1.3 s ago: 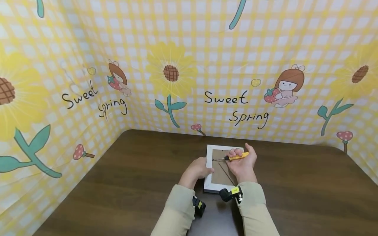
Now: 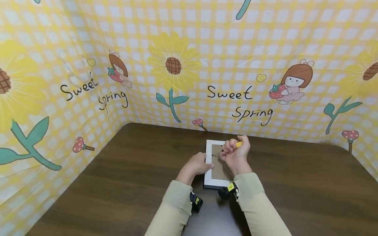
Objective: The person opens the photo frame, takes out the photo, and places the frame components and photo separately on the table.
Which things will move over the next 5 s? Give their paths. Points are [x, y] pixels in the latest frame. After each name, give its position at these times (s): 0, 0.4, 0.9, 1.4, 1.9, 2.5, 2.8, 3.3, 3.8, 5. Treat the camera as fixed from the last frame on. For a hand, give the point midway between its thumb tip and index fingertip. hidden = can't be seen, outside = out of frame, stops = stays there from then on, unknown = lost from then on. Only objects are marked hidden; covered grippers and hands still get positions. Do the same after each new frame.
yellow-handled screwdriver: [232, 148] [221, 141] [220, 138] [219, 136] [231, 145] [232, 141] [240, 138] [245, 135] [239, 134] [242, 142]
left hand: [205, 164] [204, 164] [204, 164] [204, 164] [205, 162] [204, 160] [203, 162] [200, 169] stops
right hand: [229, 141] [214, 135] [203, 132] [212, 130] [231, 136] [223, 130] [230, 128] [229, 125] [228, 137] [231, 147]

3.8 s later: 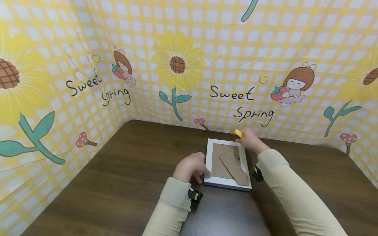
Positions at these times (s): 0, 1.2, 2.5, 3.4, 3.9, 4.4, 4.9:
white photo frame: [227, 162] [229, 162] [230, 164] [232, 166] [232, 166] [234, 167] [235, 167]
yellow-handled screwdriver: [240, 134] [242, 142] [250, 146] [257, 152] [260, 154] [264, 156] [265, 158]
left hand: [201, 171] [203, 170] [201, 167] [201, 163] [202, 161] [203, 159] [204, 158]
right hand: [229, 137] [232, 146] [244, 152] [249, 159] [251, 162] [255, 163] [257, 164]

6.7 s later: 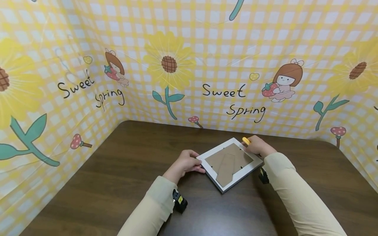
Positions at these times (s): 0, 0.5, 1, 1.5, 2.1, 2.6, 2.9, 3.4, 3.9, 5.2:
yellow-handled screwdriver: [247, 142] [251, 143] [253, 145] [255, 147] [256, 151] [259, 155] [261, 152] [258, 139] [242, 139] [233, 150]
left hand: [195, 159] [196, 156] [198, 153] [198, 151] [199, 149] [200, 147] [197, 147] [195, 149] [200, 154] [201, 158]
right hand: [237, 148] [241, 151] [246, 153] [248, 155] [249, 160] [248, 163] [251, 160] [239, 127] [244, 130] [235, 143]

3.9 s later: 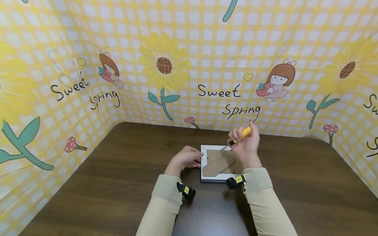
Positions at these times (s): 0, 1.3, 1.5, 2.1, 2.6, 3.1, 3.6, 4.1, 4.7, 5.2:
yellow-handled screwdriver: [237, 139] [229, 150] [229, 150] [226, 148] [224, 146] [218, 142] [206, 139] [212, 139] [215, 140] [207, 138]
right hand: [240, 129] [231, 143] [231, 144] [227, 141] [224, 139] [215, 136] [200, 134] [206, 132] [212, 133] [201, 132]

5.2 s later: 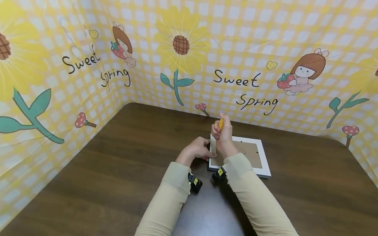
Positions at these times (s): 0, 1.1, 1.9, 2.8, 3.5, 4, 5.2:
yellow-handled screwdriver: [220, 128] [235, 135] [242, 126] [272, 131] [266, 135] [268, 135] [274, 141]
left hand: [207, 147] [208, 148] [207, 149] [202, 153] [206, 156] [206, 154] [207, 150]
right hand: [214, 122] [235, 127] [231, 113] [255, 132] [252, 141] [253, 142] [262, 150]

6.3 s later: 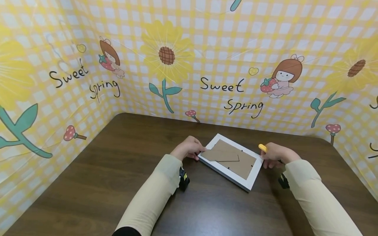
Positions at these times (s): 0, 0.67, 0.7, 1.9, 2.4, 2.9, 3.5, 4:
yellow-handled screwdriver: [264, 149] [265, 154] [265, 154] [242, 139] [243, 141] [244, 142] [246, 145] [247, 146]
right hand: [254, 159] [255, 163] [255, 163] [234, 147] [235, 149] [236, 150] [239, 152] [240, 154]

